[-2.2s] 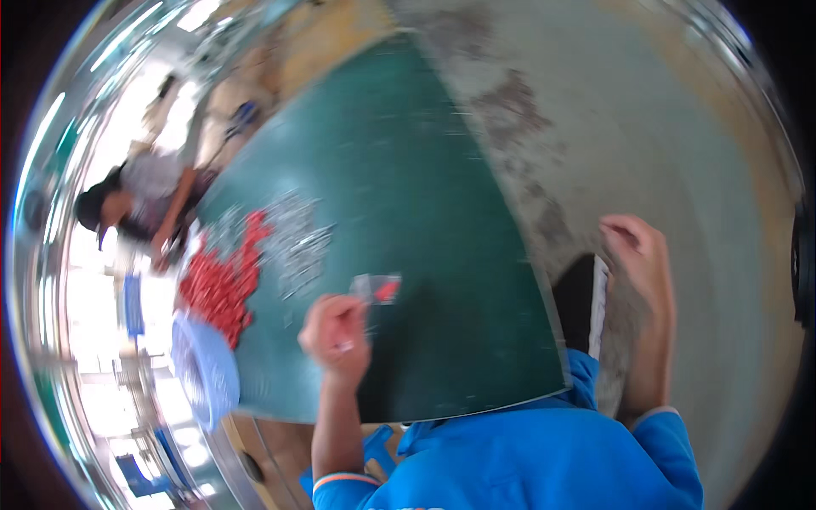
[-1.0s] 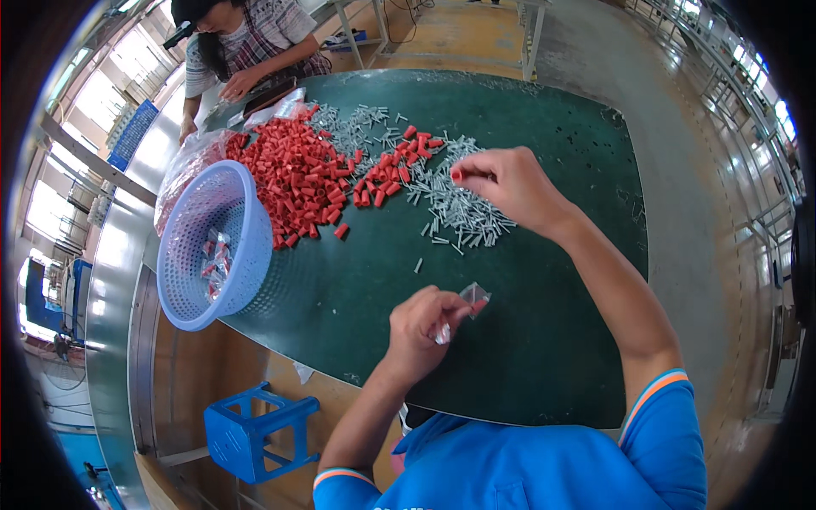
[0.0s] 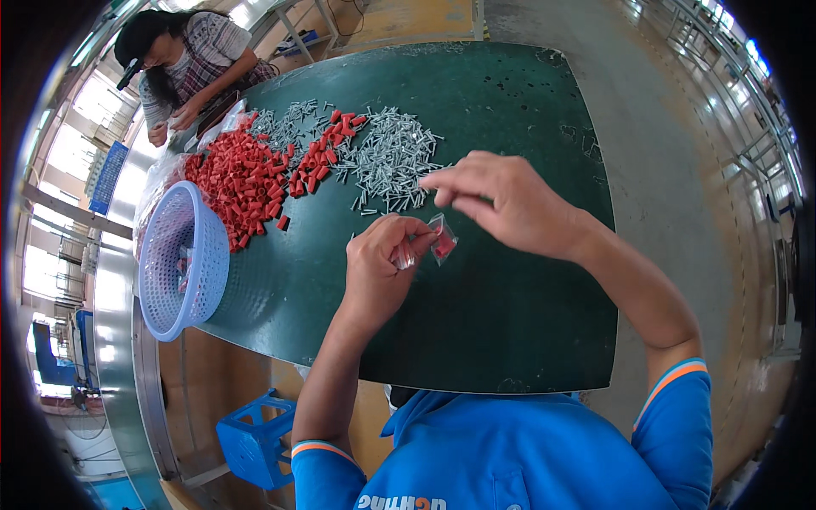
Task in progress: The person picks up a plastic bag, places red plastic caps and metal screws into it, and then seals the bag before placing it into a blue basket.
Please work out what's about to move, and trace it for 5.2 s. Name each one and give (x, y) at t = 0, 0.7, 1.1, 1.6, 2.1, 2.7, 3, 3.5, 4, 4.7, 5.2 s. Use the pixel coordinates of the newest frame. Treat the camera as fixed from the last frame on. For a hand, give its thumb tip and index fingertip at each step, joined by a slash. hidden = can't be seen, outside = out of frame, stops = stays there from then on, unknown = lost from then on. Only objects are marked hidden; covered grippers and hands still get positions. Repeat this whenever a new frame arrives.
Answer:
small clear plastic bag with red caps: (441, 240) (452, 218) (450, 218) (458, 222) (459, 226) (460, 231) (446, 228) (437, 230) stops
red plastic cap: hidden hidden hidden hidden hidden (346, 152) (465, 198) (536, 158) (529, 164) (542, 158) (493, 186)
bunch of empty clear plastic bags: (404, 256) (414, 250) (421, 251) (430, 239) (450, 247) (443, 244) (417, 254) (409, 256) stops
left hand: (428, 238)/(423, 233) (439, 212)/(435, 211) (446, 216)/(447, 218) (454, 226)/(448, 229) (464, 239)/(461, 237) (459, 236)/(455, 236) (437, 232)/(436, 236) (431, 229)/(430, 234) stops
right hand: (458, 210)/(436, 194) (456, 201)/(453, 201) (456, 208)/(453, 209) (431, 176)/(435, 181) (340, 163)/(357, 153) (354, 164)/(353, 153) (466, 199)/(466, 188) (529, 173)/(527, 163) (538, 160)/(530, 165) (551, 159)/(540, 154) (495, 186)/(492, 182)

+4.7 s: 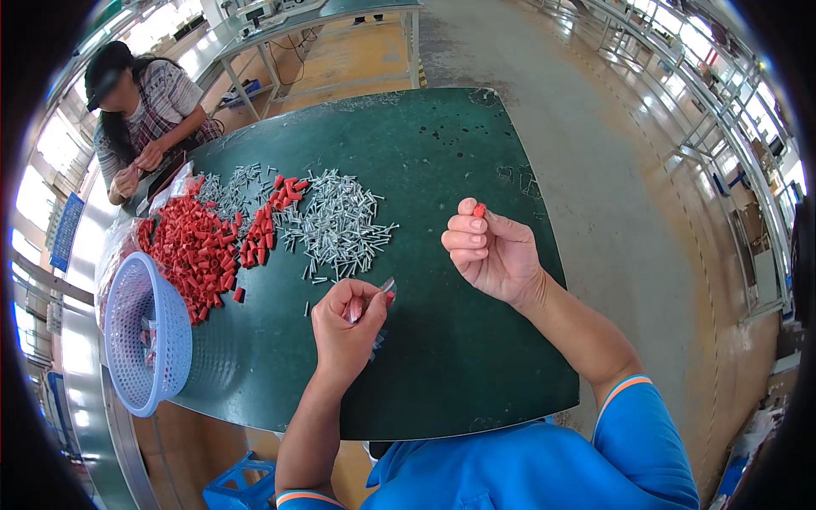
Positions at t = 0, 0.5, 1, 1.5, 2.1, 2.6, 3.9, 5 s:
red plastic cap: (479, 210) (436, 241) (434, 252) (435, 255) (433, 258) (462, 218) (403, 256) (426, 333)
right hand: (488, 210)/(477, 208) (437, 242)/(434, 238) (429, 259)/(436, 251) (433, 257)/(438, 250) (435, 258)/(440, 250) (455, 231)/(442, 223) (414, 261)/(410, 249) (390, 287)/(397, 283)

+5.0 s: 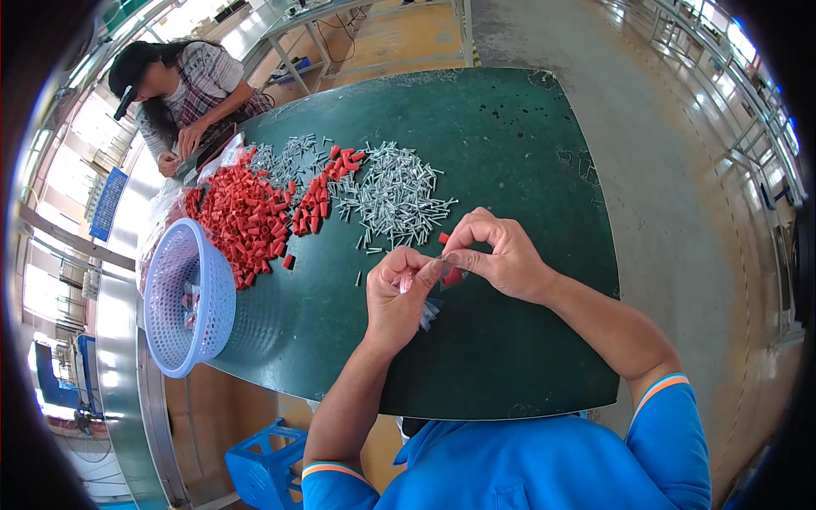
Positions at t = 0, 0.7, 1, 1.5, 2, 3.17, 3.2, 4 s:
bunch of empty clear plastic bags: (416, 300) (418, 297) (415, 293) (412, 293) (409, 298) (408, 292) (404, 292) (289, 314)
left hand: (441, 263)/(436, 270) (437, 268)/(434, 266) (437, 265)/(438, 269) (436, 267)/(436, 267) (429, 270)/(427, 274) (428, 258)/(427, 261) (428, 258)/(427, 261) (245, 255)/(263, 234)
right hand: (447, 260)/(453, 258) (449, 265)/(452, 265) (449, 263)/(454, 264) (448, 265)/(453, 266) (454, 259)/(458, 262) (451, 238)/(448, 250) (451, 239)/(449, 250) (461, 265)/(456, 257)

